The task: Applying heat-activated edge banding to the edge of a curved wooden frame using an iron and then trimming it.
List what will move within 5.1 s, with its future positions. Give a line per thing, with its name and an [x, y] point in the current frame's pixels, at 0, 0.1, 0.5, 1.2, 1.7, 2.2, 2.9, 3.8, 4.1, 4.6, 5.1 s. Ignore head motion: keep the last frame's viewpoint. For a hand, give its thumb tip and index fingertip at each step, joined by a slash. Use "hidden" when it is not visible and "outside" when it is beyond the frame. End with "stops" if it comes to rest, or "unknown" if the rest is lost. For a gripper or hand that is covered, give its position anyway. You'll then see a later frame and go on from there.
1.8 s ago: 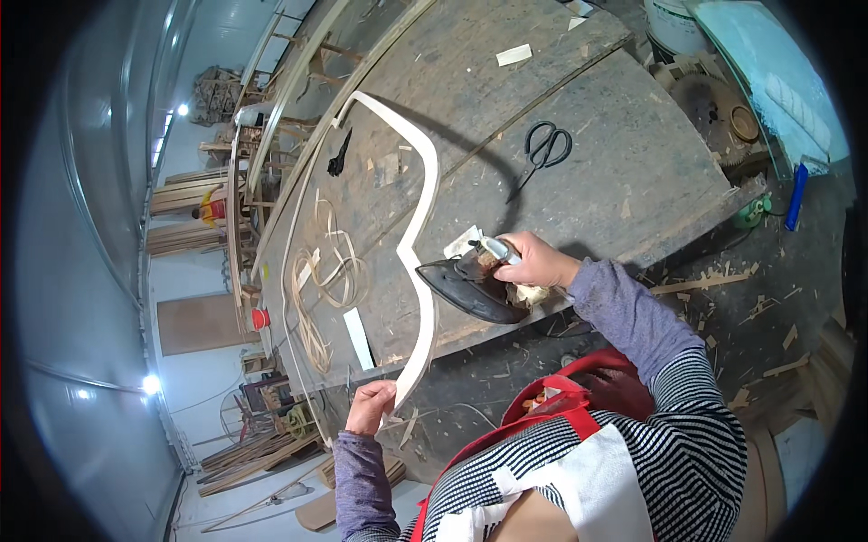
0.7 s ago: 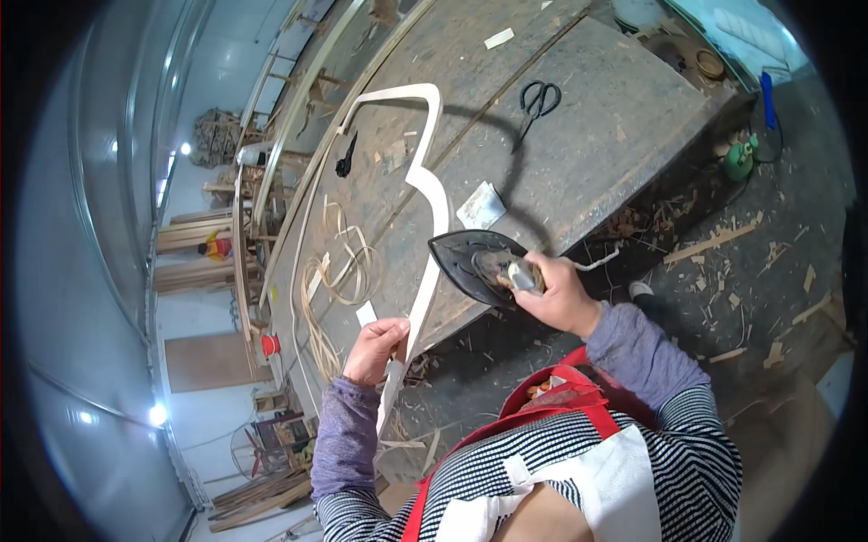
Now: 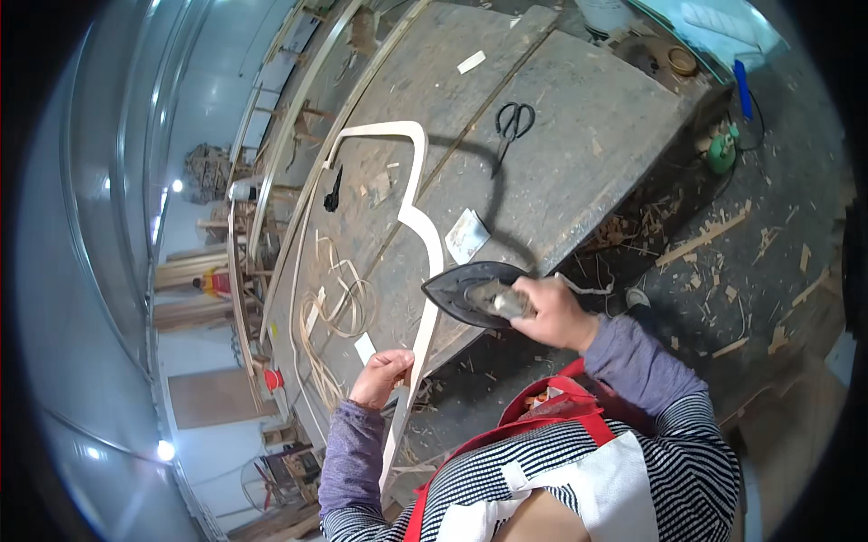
black electric iron: [484, 295] [485, 271] [464, 222] [467, 362] [471, 369] [436, 413] [476, 305] [479, 287] [472, 251] [459, 232] [471, 221]
curved wooden frame: [433, 247] [430, 245] [421, 252] [410, 290] [427, 295] [422, 310] [438, 261] [410, 249] [402, 244] [393, 239] [398, 228]
left hand: [409, 357]/[417, 361] [408, 361]/[416, 365] [403, 370]/[409, 372] [391, 347]/[397, 354] [401, 342]/[407, 346] [402, 342]/[408, 347] [408, 352]/[413, 355] [402, 371]/[408, 369] stops
right hand: [517, 316]/[518, 298] [517, 280]/[512, 261] [482, 214]/[472, 204] [489, 382]/[490, 370] [492, 395]/[502, 387] [457, 437]/[457, 432] [505, 329]/[514, 316] [516, 303]/[514, 283] [498, 251]/[498, 237] [482, 222]/[466, 214] [496, 231]/[493, 217]

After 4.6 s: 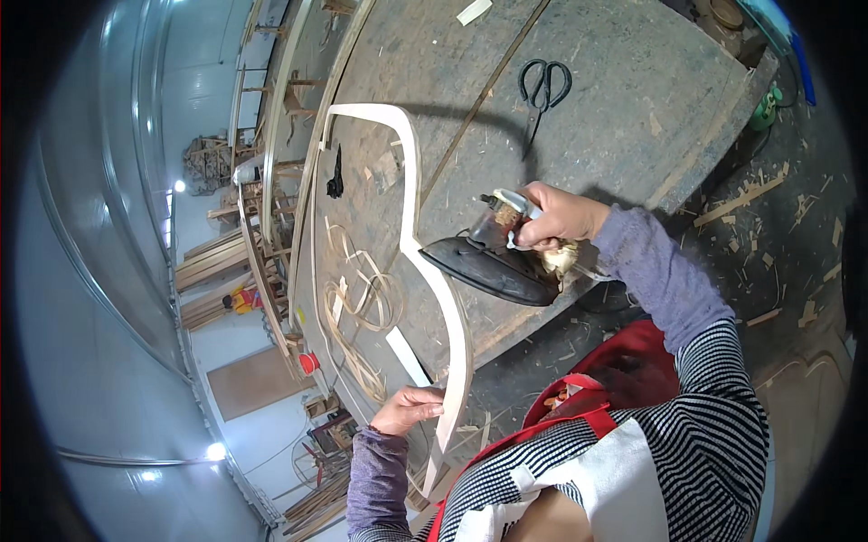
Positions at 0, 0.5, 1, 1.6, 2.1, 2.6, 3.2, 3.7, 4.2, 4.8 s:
black electric iron: [496, 257] [513, 250] [472, 146] [468, 175] [466, 201] [460, 130] [440, 108] [440, 96] [441, 104] [448, 183]
right hand: [524, 244]/[503, 231] [546, 264]/[541, 242] [504, 144]/[495, 131] [503, 181]/[496, 165] [499, 231]/[506, 212] [484, 118]/[474, 107] [461, 93]/[450, 88] [467, 87]/[455, 70] [471, 95]/[458, 76] [489, 222]/[494, 198]

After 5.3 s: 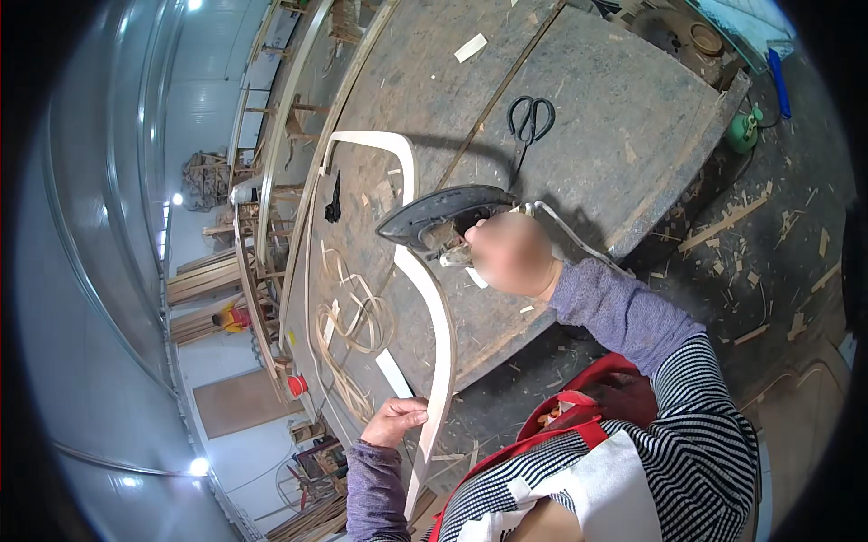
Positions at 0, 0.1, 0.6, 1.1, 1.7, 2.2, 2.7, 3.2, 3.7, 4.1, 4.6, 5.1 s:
black electric iron: [439, 224] [441, 224] [439, 214] [448, 230] [495, 308] [508, 359] [473, 427] [466, 457] [478, 449] [483, 434] [516, 321] [507, 297]
curved wooden frame: [411, 266] [413, 266] [413, 264] [414, 270] [422, 277] [447, 300] [448, 371] [444, 405] [448, 400] [455, 377] [469, 338] [461, 340]
left hand: [425, 417]/[431, 414] [425, 417]/[432, 413] [429, 416]/[435, 411] [430, 417]/[436, 413] [429, 417]/[436, 413] [427, 406]/[433, 403] [432, 384]/[437, 385] [437, 384]/[442, 388] [441, 380]/[445, 381] [442, 381]/[445, 385] [446, 391]/[448, 395] [439, 398]/[443, 400]
right hand: [476, 262]/[477, 243] [477, 262]/[478, 242] [477, 250]/[480, 234] [489, 248]/[490, 229] [539, 309]/[531, 289] [542, 387]/[550, 375] [495, 446]/[503, 443] [487, 474]/[491, 474] [496, 469]/[502, 469] [506, 453]/[511, 454] [553, 327]/[554, 310] [537, 300]/[530, 283]

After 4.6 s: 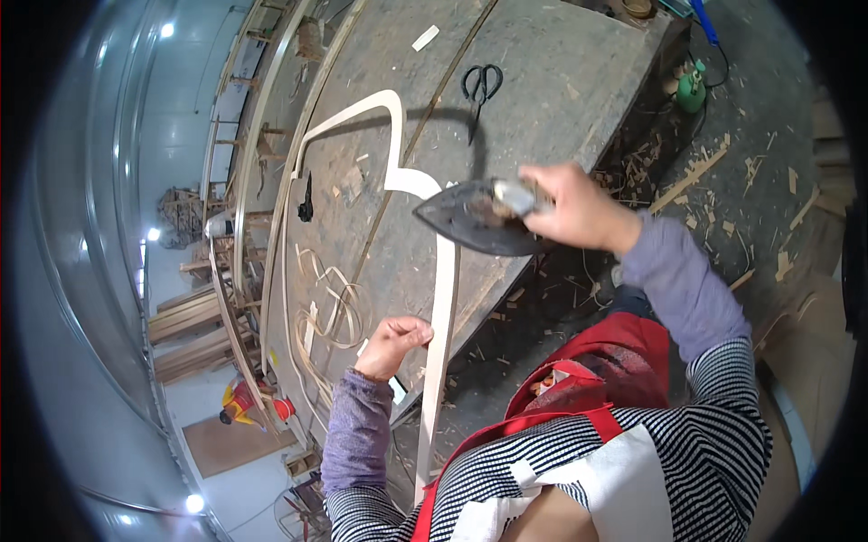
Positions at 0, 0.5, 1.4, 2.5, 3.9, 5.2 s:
black electric iron: [486, 215] [475, 207] [509, 421] [614, 417] [526, 516] [432, 481]
curved wooden frame: [445, 271] [437, 277] [476, 366] [493, 408] [480, 440] [406, 439]
left hand: [428, 333]/[430, 339] [421, 342]/[426, 346] [473, 302]/[482, 311] [407, 487]/[412, 478] [454, 483]/[457, 477] [377, 523]/[382, 519]
right hand: [524, 217]/[521, 197] [504, 204]/[495, 191] [526, 440]/[531, 433] [623, 424]/[625, 415] [532, 525]/[535, 524] [447, 486]/[441, 479]

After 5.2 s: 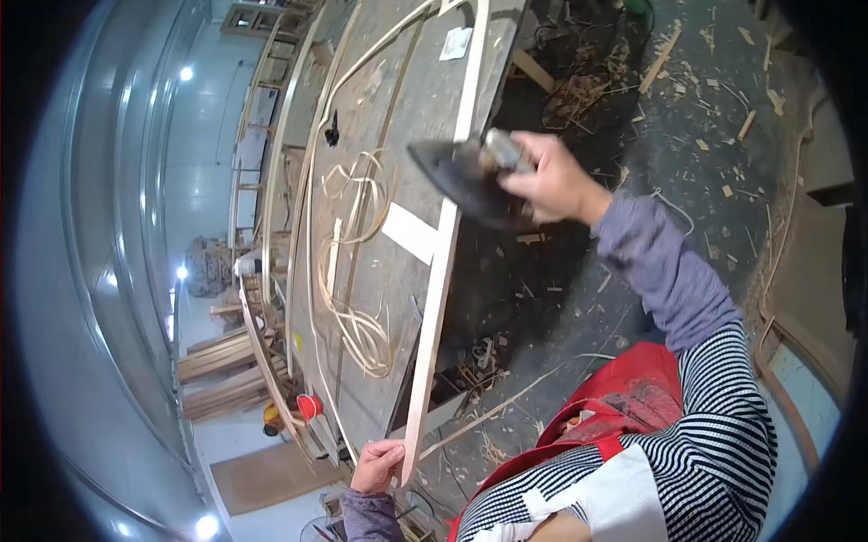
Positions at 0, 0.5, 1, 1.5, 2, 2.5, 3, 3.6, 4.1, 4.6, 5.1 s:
black electric iron: [475, 179] [468, 319] [476, 338] [472, 324] [491, 96] [494, 125] [462, 387] [485, 314] [472, 329] [433, 477] [426, 483]
curved wooden frame: [441, 264] [427, 341] [414, 332] [424, 257] [432, 216] [428, 214] [429, 296] [438, 328] [451, 366] [419, 394] [406, 390]
left hand: [399, 451]/[409, 446] [399, 445]/[409, 439] [387, 445]/[399, 439] [386, 447]/[398, 443] [384, 457]/[395, 456] [383, 455]/[391, 457] [395, 447]/[404, 442] [405, 446]/[414, 439] [422, 439]/[433, 434] [405, 442]/[417, 431] [392, 438]/[406, 426]
right hand: [502, 187]/[488, 164] [504, 334]/[502, 313] [509, 357]/[512, 344] [502, 340]/[505, 322] [506, 92]/[503, 84] [516, 122]/[510, 111] [491, 410]/[495, 397] [511, 317]/[499, 302] [492, 329]/[482, 310] [467, 497]/[464, 495] [457, 499]/[456, 499]

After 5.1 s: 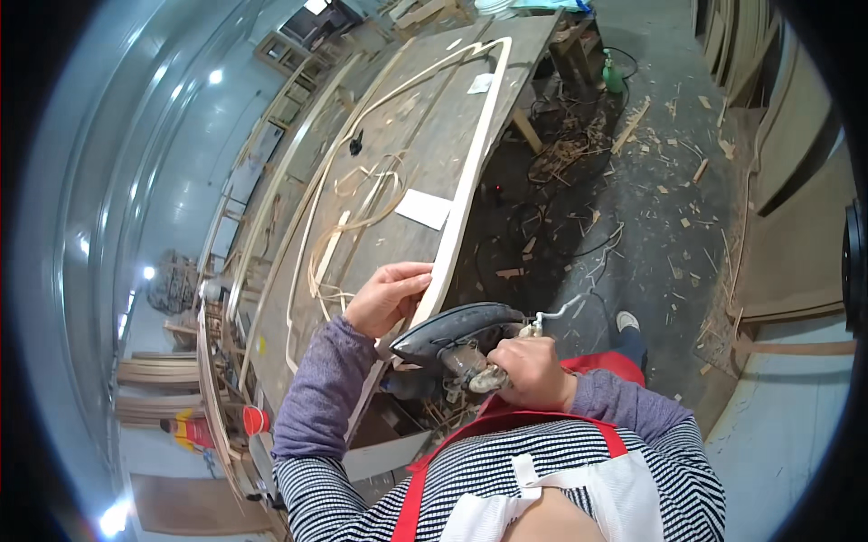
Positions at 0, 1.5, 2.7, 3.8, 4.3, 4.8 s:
black electric iron: [458, 341] [510, 305] [534, 123] [621, 399] [658, 452] [641, 458]
curved wooden frame: [462, 201] [489, 192] [500, 189] [534, 271] [524, 312] [459, 376]
left hand: [427, 278]/[441, 272] [457, 281]/[468, 276] [444, 351]/[451, 347] [518, 331]/[521, 335] [521, 377]/[512, 361] [409, 418]/[409, 411]
right hand: [492, 373]/[497, 360] [542, 322]/[546, 310] [543, 119]/[551, 121] [628, 398]/[634, 384] [664, 449]/[671, 439] [642, 450]/[647, 451]

